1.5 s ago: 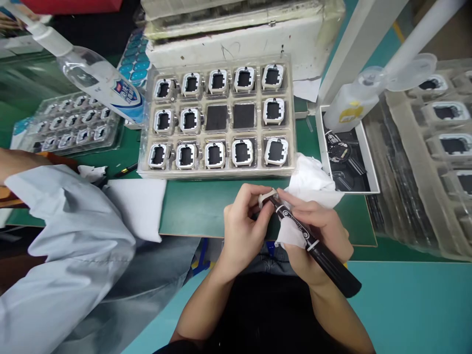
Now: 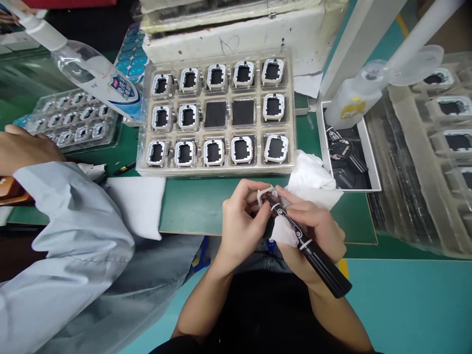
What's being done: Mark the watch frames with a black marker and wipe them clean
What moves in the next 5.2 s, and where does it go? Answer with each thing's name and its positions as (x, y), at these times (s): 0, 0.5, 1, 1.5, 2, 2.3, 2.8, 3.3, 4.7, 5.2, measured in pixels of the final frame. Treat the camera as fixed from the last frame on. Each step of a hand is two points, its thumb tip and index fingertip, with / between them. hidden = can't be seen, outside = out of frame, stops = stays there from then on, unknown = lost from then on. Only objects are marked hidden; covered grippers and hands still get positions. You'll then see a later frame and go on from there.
black marker: (310, 248) (310, 248) (314, 249) (331, 247) (340, 236) (336, 235) (311, 237) (301, 226) (330, 238) (329, 230)
left hand: (274, 201)/(268, 191) (272, 200)/(270, 192) (275, 200)/(269, 191) (282, 201)/(271, 191) (281, 201)/(270, 192) (282, 202)/(271, 193) (282, 206)/(275, 197) (278, 204)/(280, 196) (281, 202)/(272, 188) (280, 201)/(273, 191)
right hand: (273, 224)/(283, 216) (275, 223)/(284, 218) (278, 224)/(287, 218) (301, 223)/(312, 215) (316, 208)/(323, 195) (310, 211)/(313, 227) (285, 210)/(292, 238) (285, 208)/(285, 228) (303, 213)/(316, 242) (298, 206)/(315, 226)

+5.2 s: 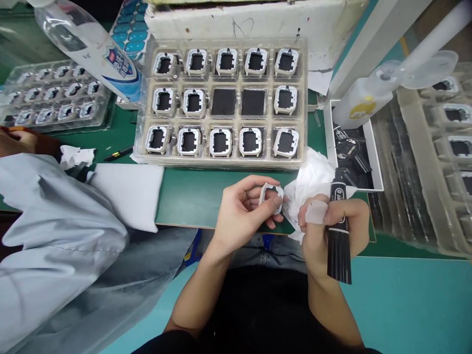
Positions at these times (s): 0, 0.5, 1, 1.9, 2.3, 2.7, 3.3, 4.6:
black marker: (339, 226) (319, 219) (318, 216) (325, 219) (320, 217) (316, 216) (324, 219) (337, 220)
silver watch frame: (271, 198) (273, 202) (273, 203) (270, 199) (271, 199) (272, 200) (271, 200) (224, 101)
left hand: (289, 196)/(280, 186) (288, 206)/(289, 196) (289, 211)/(288, 197) (287, 200)/(282, 190) (288, 201)/(287, 190) (286, 203)/(288, 192) (290, 203)/(282, 191) (216, 91)/(217, 101)
right hand: (308, 202)/(323, 222) (289, 200)/(301, 216) (292, 199)/(302, 214) (295, 199)/(309, 218) (289, 197)/(305, 219) (287, 196)/(300, 217) (294, 196)/(307, 221) (306, 199)/(320, 209)

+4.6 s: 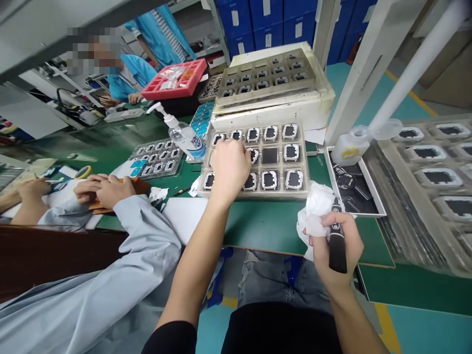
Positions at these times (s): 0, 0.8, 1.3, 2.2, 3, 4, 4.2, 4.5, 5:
black marker: (337, 236) (334, 237) (338, 240) (323, 259) (326, 261) (318, 250) (320, 251) (318, 251) (323, 250)
silver watch frame: (292, 152) (292, 152) (294, 154) (281, 215) stops
left hand: (246, 152)/(246, 157) (296, 157)/(288, 150) (292, 157)/(296, 157) (292, 218)/(289, 211) (291, 220)/(289, 213) (285, 221)/(289, 214) stops
right hand: (310, 219)/(323, 228) (310, 224)/(322, 233) (311, 225)/(323, 233) (301, 249)/(304, 232) (300, 231)/(292, 217) (292, 235)/(293, 226) stops

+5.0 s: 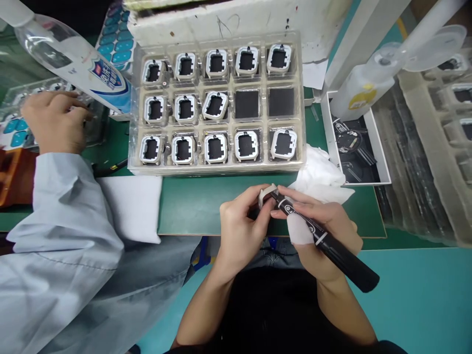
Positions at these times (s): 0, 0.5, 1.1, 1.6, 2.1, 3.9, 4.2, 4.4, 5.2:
black marker: (326, 242) (323, 246) (324, 249) (326, 251) (321, 248) (326, 245) (338, 236) (340, 236) (346, 251)
white wiping cloth: (319, 183) (319, 183) (319, 185) (319, 185) (319, 184) (314, 180) (306, 191) (310, 192) (321, 198)
silver watch frame: (268, 195) (267, 196) (267, 197) (266, 199) (267, 198) (271, 205) (270, 202) (265, 198) (270, 197)
left hand: (271, 199)/(276, 191) (270, 200)/(275, 193) (270, 202)/(276, 193) (269, 204)/(276, 193) (269, 204)/(275, 195) (283, 210)/(281, 201) (283, 207)/(279, 197) (280, 202)/(273, 192) (293, 190)/(278, 189)
right hand: (283, 224)/(289, 211) (280, 229)/(284, 214) (280, 232)/(284, 219) (281, 235)/(289, 220) (280, 228)/(284, 215) (291, 208)/(297, 229) (302, 209)/(311, 211) (310, 214)/(318, 207) (312, 229)/(346, 230)

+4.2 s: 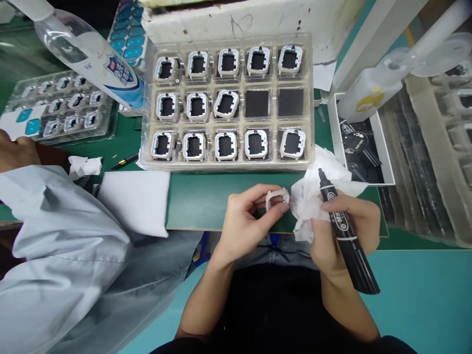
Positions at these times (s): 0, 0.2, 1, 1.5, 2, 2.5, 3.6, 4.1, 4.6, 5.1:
black marker: (345, 232) (348, 232) (351, 247) (353, 253) (404, 266) (413, 247) (348, 239) (342, 230) (359, 234) (350, 226)
white wiping cloth: (313, 190) (319, 190) (329, 197) (328, 198) (347, 211) (347, 211) (324, 190) (321, 189) (323, 195) (319, 193)
silver watch frame: (277, 200) (273, 195) (281, 194) (283, 200) (308, 239) (296, 212) (295, 196) (293, 195) (293, 193) (292, 199)
left hand: (290, 205)/(286, 195) (287, 199)/(281, 190) (304, 188)/(288, 187) (304, 198)/(280, 195) (321, 234)/(308, 234) (304, 212)/(300, 209) (307, 201)/(308, 194) (300, 199)/(305, 191) (306, 198)/(302, 186) (305, 202)/(300, 183)
right hand: (309, 207)/(319, 209) (317, 211)/(328, 204) (318, 226)/(353, 227) (324, 236)/(348, 230) (362, 230)/(399, 241) (389, 210)/(405, 218) (321, 205)/(323, 227) (315, 205)/(319, 220) (325, 216)/(338, 230) (313, 200)/(327, 218)

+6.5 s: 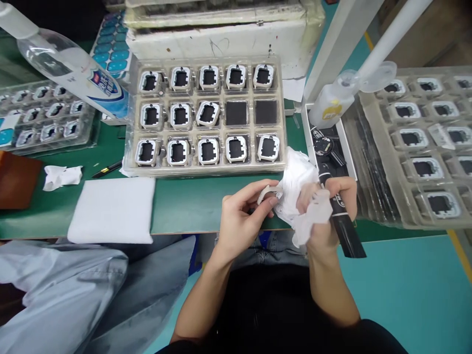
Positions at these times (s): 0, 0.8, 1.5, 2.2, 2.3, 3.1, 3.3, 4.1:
black marker: (341, 216) (357, 229) (357, 265) (288, 197) (283, 192) (241, 210) (236, 214) (239, 219)
white wiping cloth: (302, 195) (310, 200) (310, 206) (318, 185) (318, 185) (305, 203) (320, 195) (325, 171)
silver watch frame: (269, 195) (267, 195) (258, 191) (247, 196) (238, 194) (219, 188) (215, 191) (213, 195)
left hand: (277, 198)/(278, 185) (276, 198)/(274, 188) (270, 192)/(265, 190) (251, 193)/(246, 199) (242, 187)/(238, 194) (225, 184)/(227, 176) (220, 187)/(222, 176) (215, 189)/(224, 182)
right hand: (313, 193)/(323, 201) (328, 207)/(343, 202) (341, 242)/(349, 236) (268, 203)/(273, 181) (259, 201)/(267, 176) (348, 186)/(336, 180) (419, 143)/(408, 133) (339, 99)/(339, 81)

